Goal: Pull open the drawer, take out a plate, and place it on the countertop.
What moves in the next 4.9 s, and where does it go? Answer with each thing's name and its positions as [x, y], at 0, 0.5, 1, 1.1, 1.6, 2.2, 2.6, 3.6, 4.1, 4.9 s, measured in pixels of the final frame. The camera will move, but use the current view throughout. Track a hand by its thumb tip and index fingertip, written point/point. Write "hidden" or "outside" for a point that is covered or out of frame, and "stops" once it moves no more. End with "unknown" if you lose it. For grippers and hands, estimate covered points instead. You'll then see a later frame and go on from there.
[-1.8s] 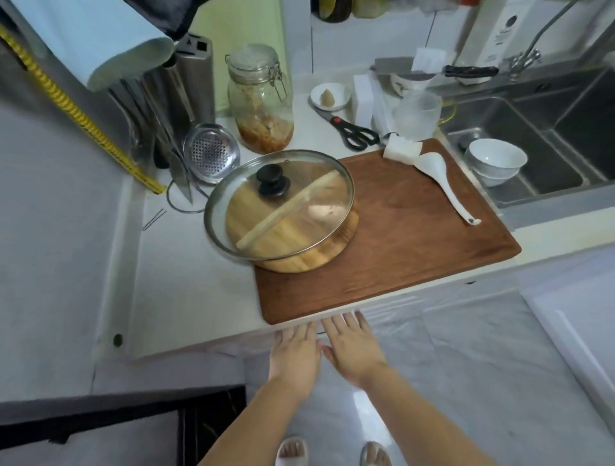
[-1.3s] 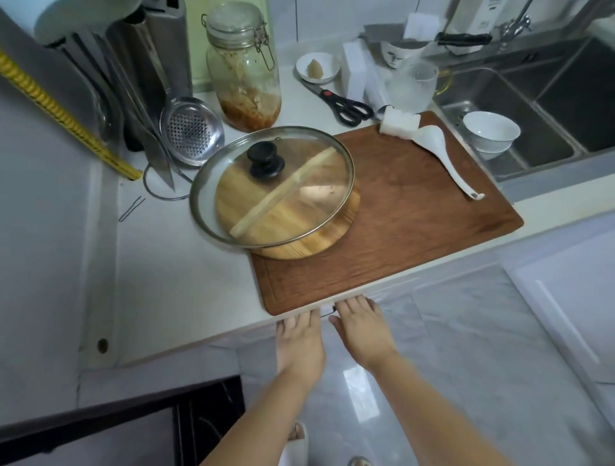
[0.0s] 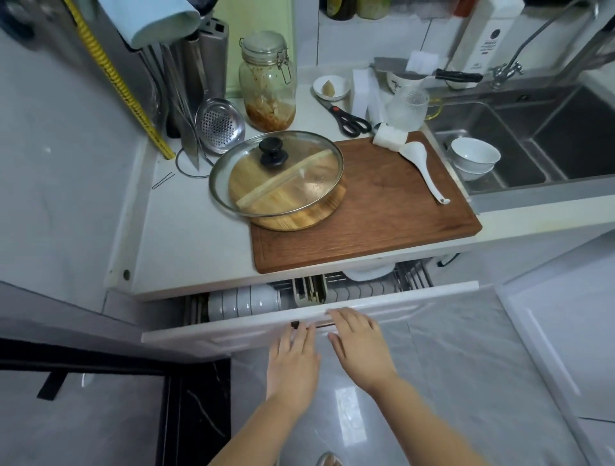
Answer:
white dish drawer with wire rack: [312, 309] [316, 324] [320, 352] [320, 357] [324, 373] [325, 376] [336, 336] stops
round white plate: hidden [394, 297] [394, 297] [394, 297] [394, 297] [394, 297] [394, 297] [400, 276] [404, 279] [461, 299]
left hand: [315, 348]/[311, 324] [312, 352]/[327, 323] [323, 392]/[332, 385] [323, 407]/[333, 404] [331, 444]/[338, 446] [336, 445]/[341, 441] [356, 401]/[353, 393] [351, 297]/[345, 275] unknown
right hand: [332, 335]/[329, 321] [344, 345]/[338, 339] [359, 385]/[349, 385] [361, 399]/[351, 395] [365, 440]/[359, 431] [366, 447]/[361, 441] [381, 404]/[372, 406] [412, 316]/[428, 303] [412, 318]/[417, 298] [460, 342]/[467, 318]

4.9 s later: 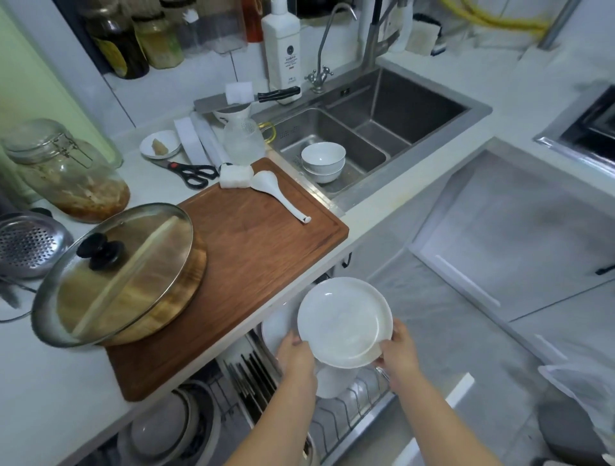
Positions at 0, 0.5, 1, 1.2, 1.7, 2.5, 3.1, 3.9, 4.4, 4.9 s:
round white plate: [345, 322] [440, 285] [550, 239] [590, 224] outside outside [591, 54] [539, 47] [513, 42] [498, 52]
left hand: [315, 343]/[309, 324] [384, 298]/[396, 281] [476, 258]/[467, 232] [513, 243]/[500, 218] [540, 193]/[531, 173] [572, 119]/[563, 102] [537, 74]/[546, 57] [508, 60]/[503, 51] [482, 45]/[482, 39] [471, 58]/[472, 52]
right hand: [379, 343]/[376, 316] [463, 330]/[466, 289] [562, 284]/[559, 245] [599, 272]/[590, 230] outside outside [614, 82]/outside [567, 62]/[566, 56] [537, 59]/[536, 56] [524, 62]/[523, 57]

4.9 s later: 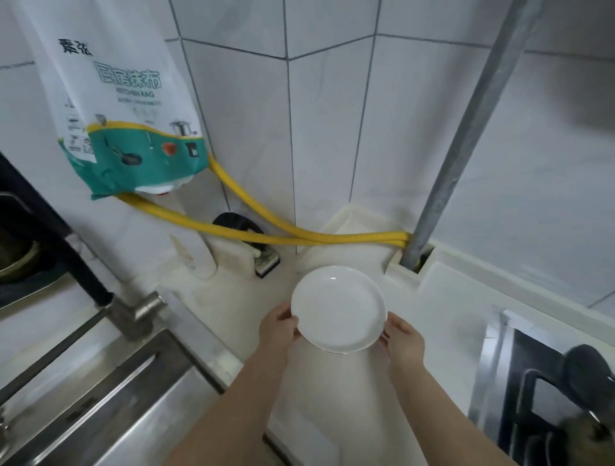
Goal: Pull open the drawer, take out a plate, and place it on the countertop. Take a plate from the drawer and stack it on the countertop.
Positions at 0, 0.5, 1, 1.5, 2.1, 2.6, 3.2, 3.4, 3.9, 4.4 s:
left hand: [298, 324]/[302, 301] [301, 317]/[304, 298] [302, 312]/[299, 299] [299, 352]/[290, 332] outside/[277, 459] outside unknown
right hand: [383, 327]/[379, 315] [385, 321]/[382, 308] [383, 324]/[373, 316] [369, 353]/[367, 340] outside outside unknown

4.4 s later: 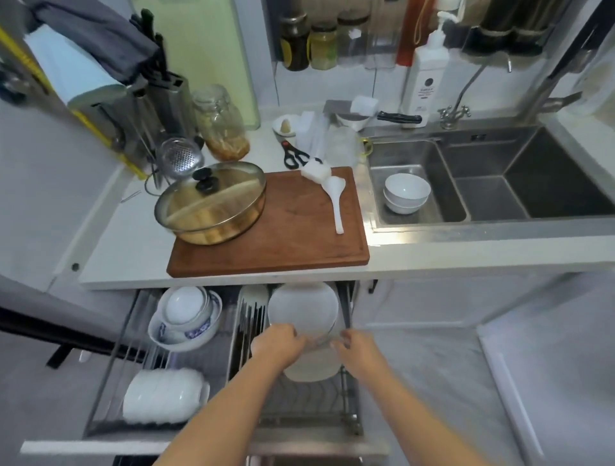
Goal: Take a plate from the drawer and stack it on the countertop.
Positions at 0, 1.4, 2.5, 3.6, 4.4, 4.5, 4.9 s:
round white plate: [303, 308] [300, 311] [307, 330] [486, 347] outside outside outside
left hand: [305, 334]/[297, 342] [272, 319]/[272, 309] [274, 328]/[281, 311] [433, 330]/[440, 304] [579, 276]/[597, 256] [591, 272]/[605, 252] outside
right hand: [332, 341]/[340, 336] [319, 333]/[324, 327] [330, 361]/[337, 342] [525, 407]/[527, 376] outside outside outside

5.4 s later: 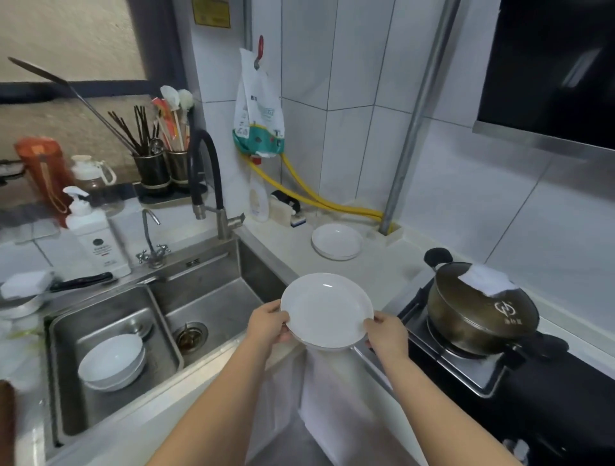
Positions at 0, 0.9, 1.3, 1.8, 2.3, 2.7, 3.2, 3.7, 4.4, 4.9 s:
round white plate: [327, 310] [330, 252] [333, 239] [335, 232] stops
left hand: [286, 321]/[293, 302] [300, 253]/[300, 245] [306, 244]/[307, 237] [311, 235]/[311, 228] [313, 236]/[313, 228] [312, 238]/[313, 230] [318, 233]/[316, 230] [316, 251]/[310, 252] [265, 310]/[255, 314] [218, 396]/[208, 392]
right hand: [368, 325]/[360, 327] [358, 266]/[354, 268] [360, 247]/[357, 250] [359, 243]/[351, 241] [358, 242]/[352, 240] [360, 245]/[355, 245] [357, 245]/[355, 248] [348, 257]/[345, 257] [289, 302]/[292, 295] [245, 381]/[247, 367]

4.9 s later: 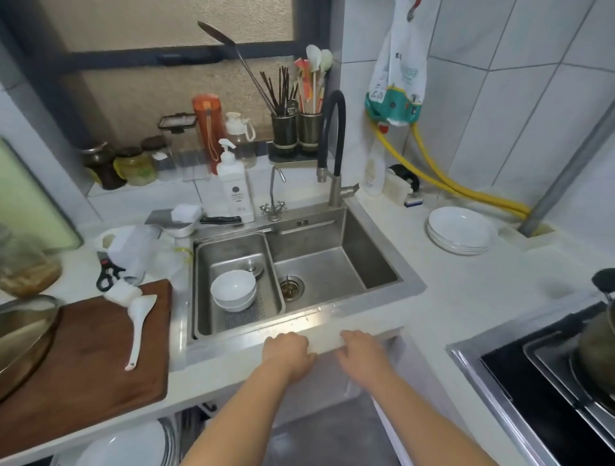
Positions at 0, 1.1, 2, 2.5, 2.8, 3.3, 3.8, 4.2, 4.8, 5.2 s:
round white plate: [123, 448] [123, 448] [123, 448] [123, 448] outside outside outside outside outside outside
left hand: [313, 350]/[303, 343] outside outside outside outside outside outside outside outside outside
right hand: [339, 347]/[341, 334] outside outside outside/[153, 455] outside/[164, 453] outside outside outside outside outside

